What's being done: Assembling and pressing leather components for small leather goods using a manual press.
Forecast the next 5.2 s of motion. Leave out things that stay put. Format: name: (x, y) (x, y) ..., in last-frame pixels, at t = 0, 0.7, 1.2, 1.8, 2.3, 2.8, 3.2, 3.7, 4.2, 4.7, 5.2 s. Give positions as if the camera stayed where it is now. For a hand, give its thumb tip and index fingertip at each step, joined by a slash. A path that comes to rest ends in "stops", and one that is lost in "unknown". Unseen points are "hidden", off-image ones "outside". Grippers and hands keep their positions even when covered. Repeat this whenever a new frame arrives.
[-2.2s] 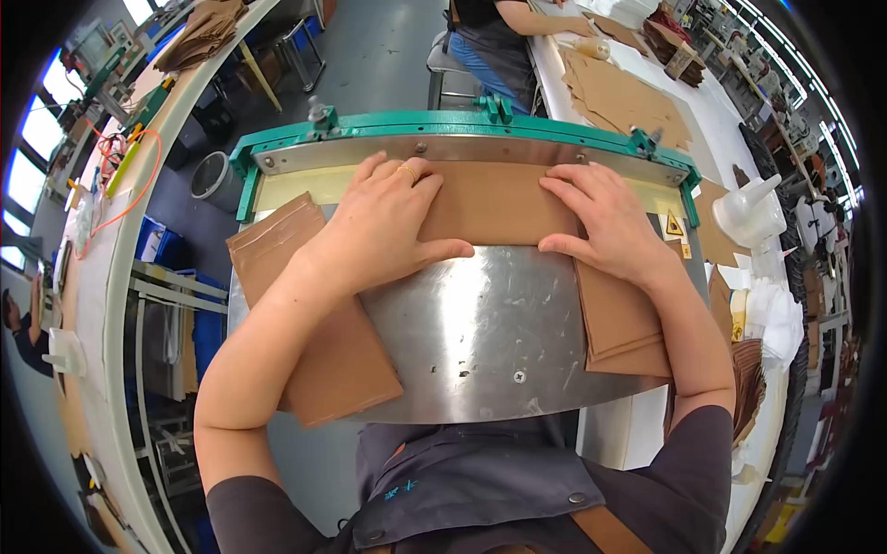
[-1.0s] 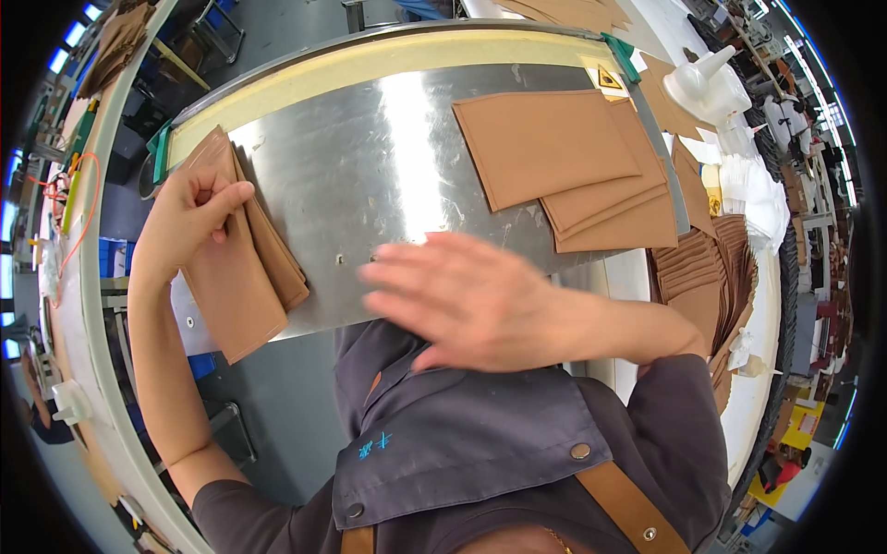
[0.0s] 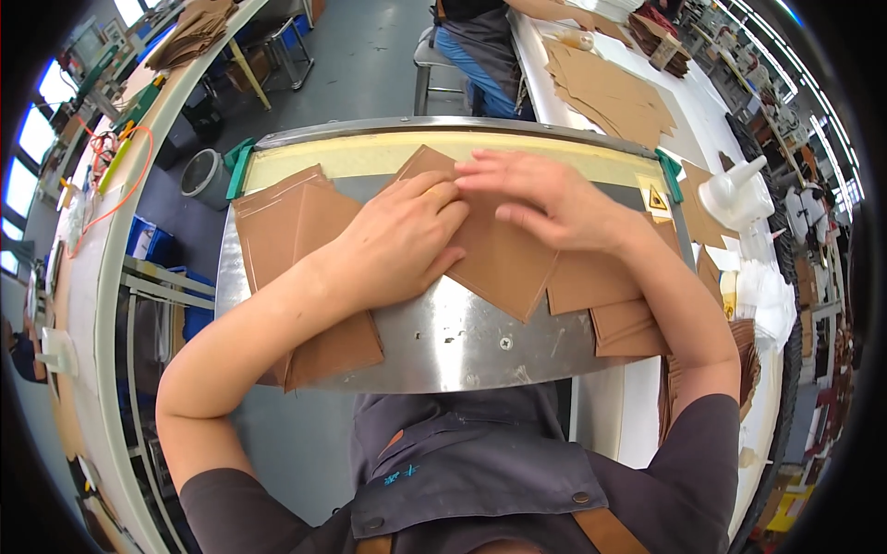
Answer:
brown leather piece: (481, 238) (493, 216) (495, 209) (494, 213) (457, 208) (483, 204) (484, 206) (481, 207) (482, 211) (467, 162) (482, 169)
left hand: (453, 252)/(464, 210) (455, 202)/(446, 154) (458, 193)/(448, 140) (453, 198)/(450, 156) (462, 231)/(489, 236) (444, 178)/(434, 140) (442, 179)/(435, 140) (436, 182)/(430, 143) (408, 182)/(430, 147) (429, 226)/(406, 187) (468, 219)/(428, 139)
right hand: (502, 209)/(472, 186) (512, 205)/(515, 152) (516, 194)/(525, 142) (512, 198)/(528, 149) (517, 198)/(503, 164) (516, 197)/(521, 147) (517, 196)/(520, 143) (512, 198)/(521, 147) (510, 199)/(520, 150) (524, 183)/(528, 148) (538, 180)/(541, 146)

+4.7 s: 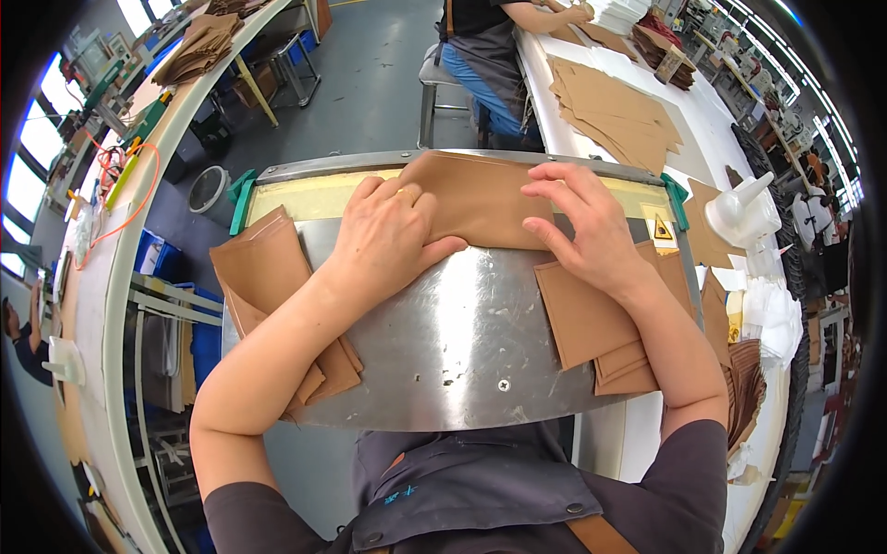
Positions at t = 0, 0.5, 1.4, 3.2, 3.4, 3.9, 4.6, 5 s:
brown leather piece: (471, 202) (485, 208) (473, 214) (588, 331) stops
brown leather piece: (268, 274) (268, 274) (268, 274) (480, 247) (492, 254) (487, 259) (492, 251) (494, 250)
left hand: (434, 265)/(411, 224) (472, 260)/(432, 177) (455, 240)/(420, 180) (469, 248)/(461, 206) (476, 263)/(466, 219) (454, 227)/(443, 181) (457, 223)/(448, 181) (460, 223)/(449, 180)
right hand: (529, 224)/(534, 188) (544, 218)/(547, 181) (527, 254)/(533, 214) (526, 248)/(518, 200) (544, 223)/(545, 186) (553, 242)/(552, 186) (535, 198)/(535, 163) (532, 227)/(531, 183)

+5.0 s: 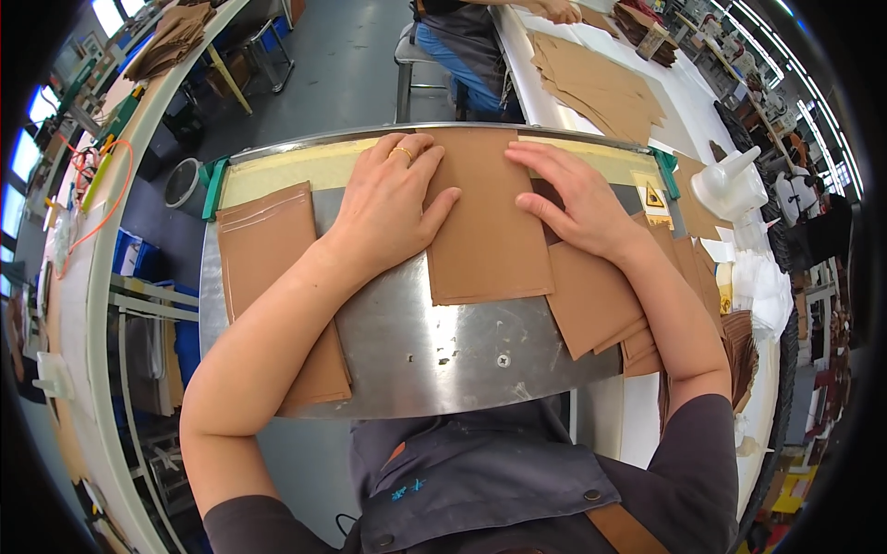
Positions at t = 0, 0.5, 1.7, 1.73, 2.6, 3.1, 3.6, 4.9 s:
brown leather piece: (485, 217) (483, 218) (454, 225) (458, 226) (485, 219) (482, 217) (483, 220) (479, 174)
left hand: (447, 192)/(434, 148) (443, 196)/(429, 149) (472, 218)/(471, 168) (481, 223)/(482, 172) (451, 207)/(426, 147) (445, 206)/(423, 148) (439, 205)/(422, 155) (452, 209)/(408, 146)
right hand: (523, 194)/(520, 150) (521, 203)/(516, 156) (517, 220)/(499, 163) (514, 220)/(496, 162) (524, 202)/(511, 153) (519, 205)/(516, 155) (523, 207)/(515, 158) (559, 158)/(556, 125)

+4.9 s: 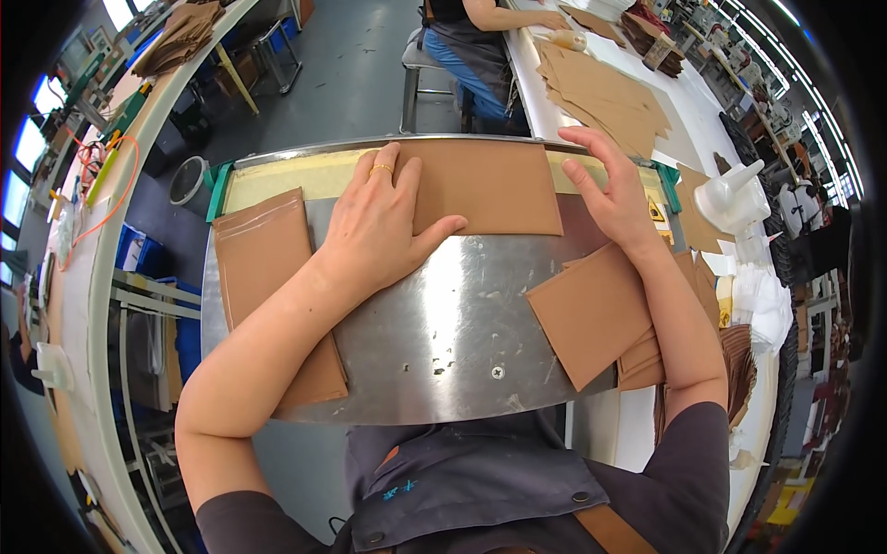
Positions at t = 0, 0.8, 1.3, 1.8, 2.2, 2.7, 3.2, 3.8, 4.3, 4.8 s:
brown leather piece: (478, 187) (475, 188) (478, 188) (584, 302) stops
brown leather piece: (270, 277) (270, 277) (281, 331) (263, 348) (396, 299) (470, 234) (476, 235) (478, 227) (478, 235) (435, 244)
left hand: (452, 221)/(410, 157) (457, 236)/(407, 165) (312, 217)/(273, 224) (282, 227)/(275, 256) (470, 43)/(446, 91) (452, 228)/(439, 179) (447, 225)/(436, 167) (449, 224)/(430, 164) (447, 223)/(432, 170) (445, 260)/(461, 268)
right hand: (558, 172)/(557, 138) (526, 237)/(527, 170) (573, 196)/(569, 186) (466, 328)/(423, 275) (370, 384)/(311, 334) (508, 209)/(507, 178) (516, 190)/(516, 142) (510, 224)/(509, 170) (508, 221)/(511, 172) (513, 228)/(491, 189)

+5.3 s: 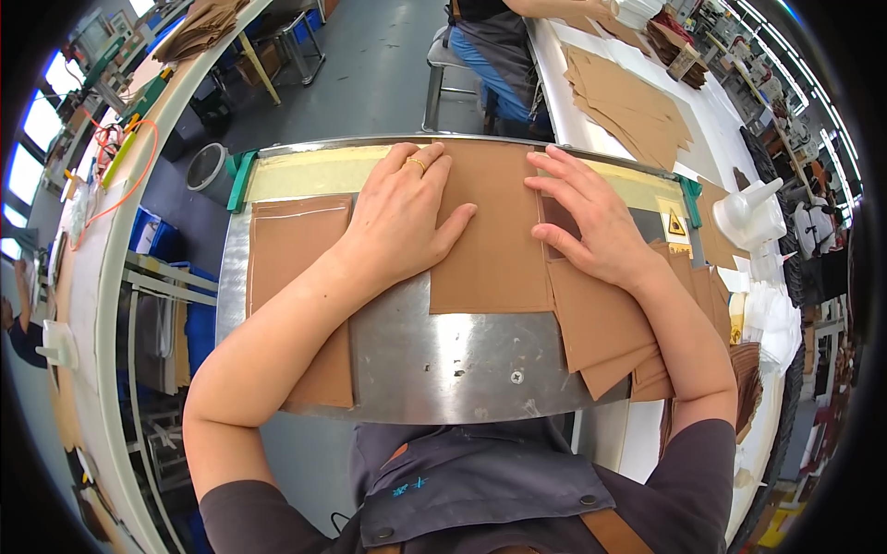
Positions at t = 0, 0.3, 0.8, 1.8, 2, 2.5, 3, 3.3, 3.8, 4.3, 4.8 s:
brown leather piece: (488, 227) (486, 229) (487, 231) (473, 195) (478, 194) (496, 191) (501, 198) (494, 191) (605, 330) stops
brown leather piece: (297, 277) (297, 277) (297, 277) (297, 277) (297, 277) (297, 277) (297, 277) (297, 277) (286, 308) (139, 309) (455, 223)
left hand: (458, 206)/(446, 163) (455, 210)/(436, 153) (457, 216)/(441, 154) (436, 246)/(415, 197) (466, 235)/(428, 181) (476, 231)/(435, 158) (469, 235)/(437, 160) (382, 232)/(344, 203) (333, 241)/(304, 253) (158, 159)/(132, 87) (491, 196)/(474, 170)
right hand: (534, 232)/(533, 181) (530, 231)/(530, 174) (533, 222)/(532, 169) (553, 202)/(556, 154) (549, 214)/(547, 168) (551, 212)/(556, 169) (542, 243)/(554, 170) (558, 236)/(559, 211) (618, 302)/(605, 262) (384, 426)/(324, 361) (472, 372)/(463, 341)

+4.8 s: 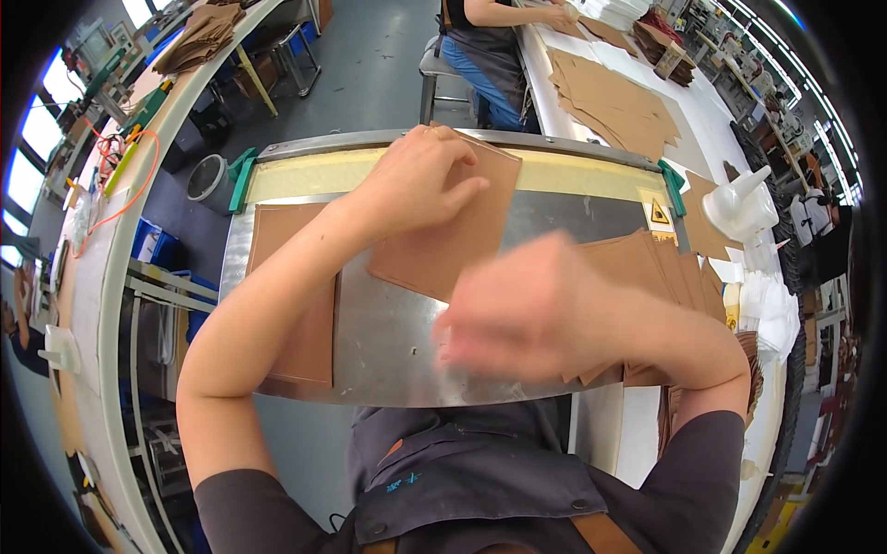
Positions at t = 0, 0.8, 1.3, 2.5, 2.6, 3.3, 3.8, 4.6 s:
brown leather piece: (446, 219) (477, 225) (476, 222) (451, 245) (455, 241) (473, 222) stops
left hand: (478, 190)/(462, 168) (455, 215)/(441, 155) (456, 217)/(437, 158) (465, 227)/(462, 217) (458, 219)/(455, 203) (449, 209)/(429, 157) (449, 210)/(422, 156) (412, 222)/(429, 175)
right hand: (459, 350)/(450, 321) (540, 163)/(532, 141) (521, 215)/(516, 170) (507, 229)/(493, 189) (509, 226)/(498, 187) (512, 212)/(515, 166) (505, 209)/(512, 159) (505, 210)/(510, 165)

